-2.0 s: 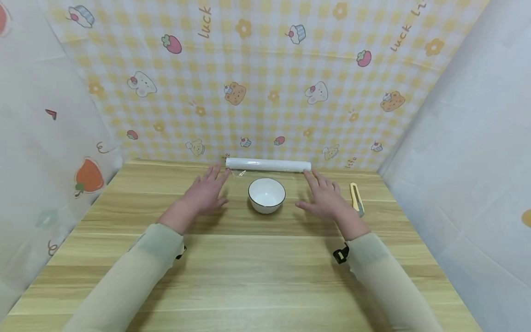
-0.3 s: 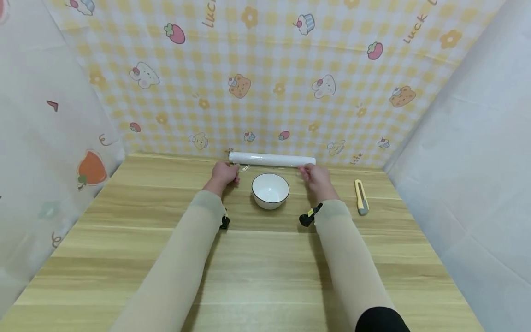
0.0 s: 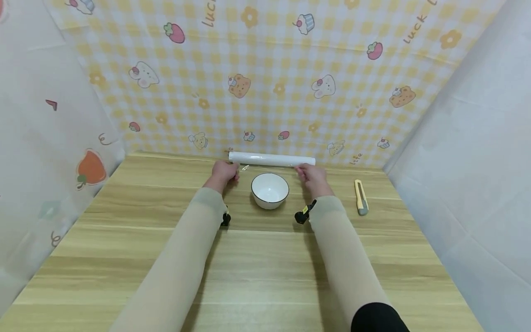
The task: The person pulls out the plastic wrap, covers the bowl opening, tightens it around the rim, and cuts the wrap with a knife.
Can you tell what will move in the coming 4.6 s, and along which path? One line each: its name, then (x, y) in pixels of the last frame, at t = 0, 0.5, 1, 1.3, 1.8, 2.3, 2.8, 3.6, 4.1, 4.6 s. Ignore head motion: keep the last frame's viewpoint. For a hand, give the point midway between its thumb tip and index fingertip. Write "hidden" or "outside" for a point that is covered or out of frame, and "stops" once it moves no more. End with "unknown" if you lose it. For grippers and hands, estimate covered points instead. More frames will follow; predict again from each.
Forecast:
left hand: (235, 167) (235, 167) (236, 163) (234, 162) (233, 158) (232, 154) (229, 150) (227, 142) (225, 138) (223, 137)
right hand: (295, 164) (294, 165) (297, 165) (299, 164) (300, 163) (302, 158) (302, 155) (306, 149) (307, 146) (310, 146)

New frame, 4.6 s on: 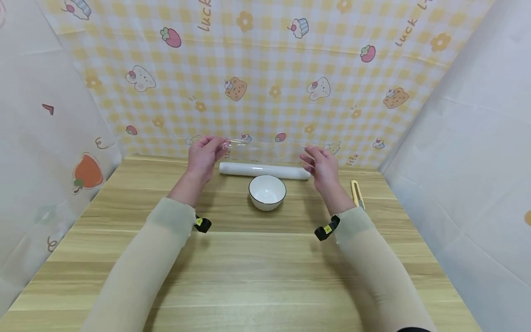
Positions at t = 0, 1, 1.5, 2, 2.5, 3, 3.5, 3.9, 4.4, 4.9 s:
left hand: (219, 139) (218, 146) (214, 159) (213, 185) (213, 203) (216, 209) (222, 207) (226, 212) (227, 211) (233, 201)
right hand: (306, 147) (311, 160) (311, 174) (307, 198) (304, 213) (301, 210) (296, 207) (289, 211) (285, 209) (282, 206)

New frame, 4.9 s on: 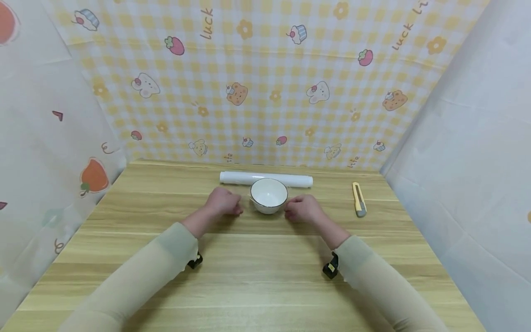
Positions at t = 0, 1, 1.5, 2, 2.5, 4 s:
left hand: (235, 203) (246, 188) (247, 187) (249, 191) (257, 197) (260, 200)
right hand: (283, 207) (283, 191) (285, 192) (280, 199) (276, 206) (276, 203)

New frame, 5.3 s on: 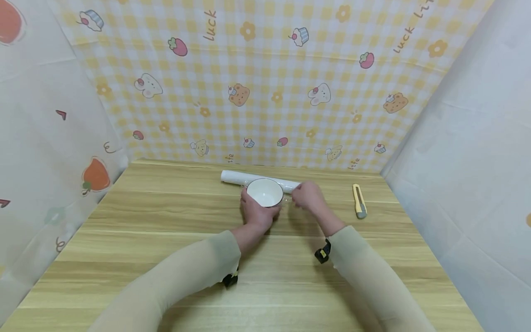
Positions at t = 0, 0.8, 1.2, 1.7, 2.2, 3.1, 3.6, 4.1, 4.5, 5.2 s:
roll of plastic wrap: (265, 181) (270, 182) (276, 182) (285, 186) (290, 192) (293, 197) (293, 198) (294, 197) stops
right hand: (290, 195) (288, 183) (297, 187) (301, 199) (299, 208) (293, 213) (292, 204) (294, 204) (293, 196) (292, 192)

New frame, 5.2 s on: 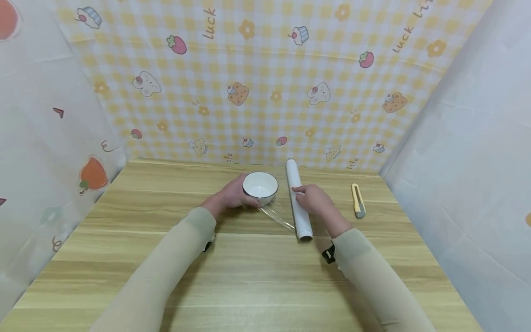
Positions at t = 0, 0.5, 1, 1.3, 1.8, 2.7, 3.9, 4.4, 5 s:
roll of plastic wrap: (297, 197) (302, 197) (303, 197) (304, 197) (307, 197) (316, 198) (324, 201) (327, 201) (330, 202)
right hand: (291, 192) (297, 191) (301, 192) (300, 191) (302, 190) (311, 194) (320, 195) (324, 194) (325, 195)

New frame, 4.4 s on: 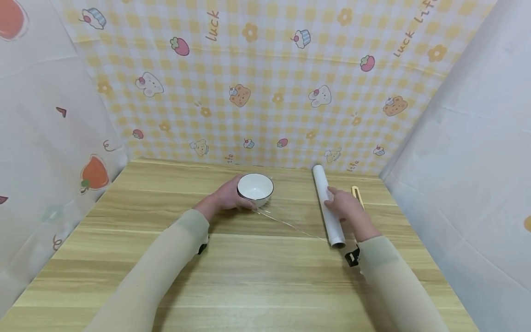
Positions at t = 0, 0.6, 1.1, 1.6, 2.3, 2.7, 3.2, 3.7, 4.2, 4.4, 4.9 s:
yellow utility knife: (358, 199) (358, 199) (358, 199) (357, 199) (356, 199) (354, 202) (357, 187) (359, 182) stops
right hand: (325, 196) (326, 197) (324, 196) (337, 188) (360, 206) (354, 208) (358, 187) (357, 186) (355, 183) stops

